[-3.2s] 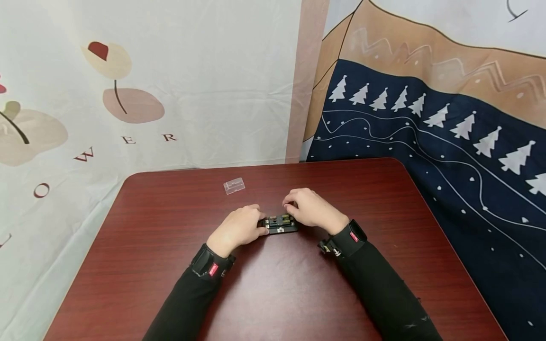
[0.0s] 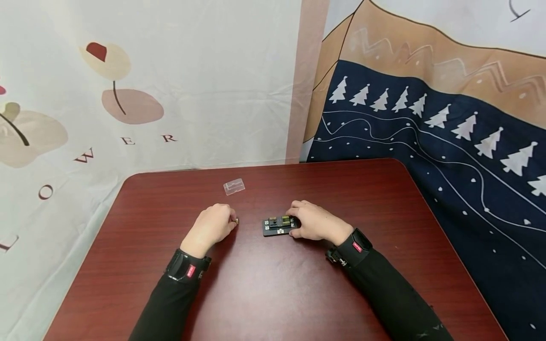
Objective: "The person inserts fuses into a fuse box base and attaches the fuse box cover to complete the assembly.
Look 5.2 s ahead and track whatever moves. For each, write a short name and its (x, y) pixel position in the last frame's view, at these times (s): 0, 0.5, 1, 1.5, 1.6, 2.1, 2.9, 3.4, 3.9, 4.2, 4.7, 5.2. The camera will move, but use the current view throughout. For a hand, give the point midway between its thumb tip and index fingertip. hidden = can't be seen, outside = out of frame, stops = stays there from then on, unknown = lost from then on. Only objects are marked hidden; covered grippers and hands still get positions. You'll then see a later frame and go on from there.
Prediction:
small blade fuse: (237, 221) (239, 218) (240, 215) (241, 212) (244, 214) (260, 210) (272, 218) (274, 221) (274, 222) (274, 222) hidden hidden
left hand: (235, 225) (232, 226) (233, 220) (240, 217) (242, 217) (258, 213) (272, 220) (272, 224) stops

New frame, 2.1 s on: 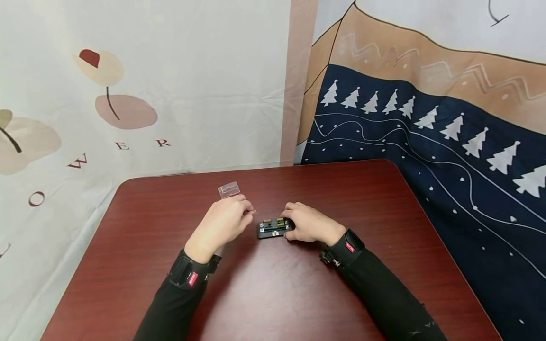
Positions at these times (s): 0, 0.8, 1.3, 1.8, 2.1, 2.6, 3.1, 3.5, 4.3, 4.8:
small blade fuse: (253, 212) (266, 220) (268, 223) (268, 224) (268, 224) hidden hidden hidden hidden hidden
left hand: (252, 215) (266, 222) (266, 226) (265, 228) stops

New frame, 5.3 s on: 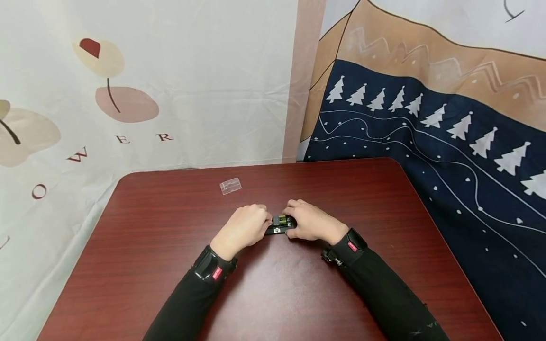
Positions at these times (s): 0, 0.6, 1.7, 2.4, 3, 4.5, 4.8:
left hand: (269, 226) (269, 228) (271, 226) (267, 220) (250, 201) (226, 185) (225, 189)

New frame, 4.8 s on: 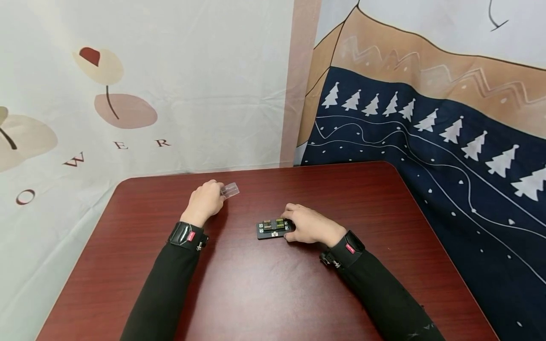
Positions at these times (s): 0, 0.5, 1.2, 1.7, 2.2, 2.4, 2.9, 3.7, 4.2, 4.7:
clear plastic fuse box cover: (229, 190) (232, 194) (249, 192) (263, 203) (271, 214) (274, 218) (275, 221) stops
left hand: (224, 193) (226, 195) (243, 196) (256, 207) (265, 217) (267, 221) stops

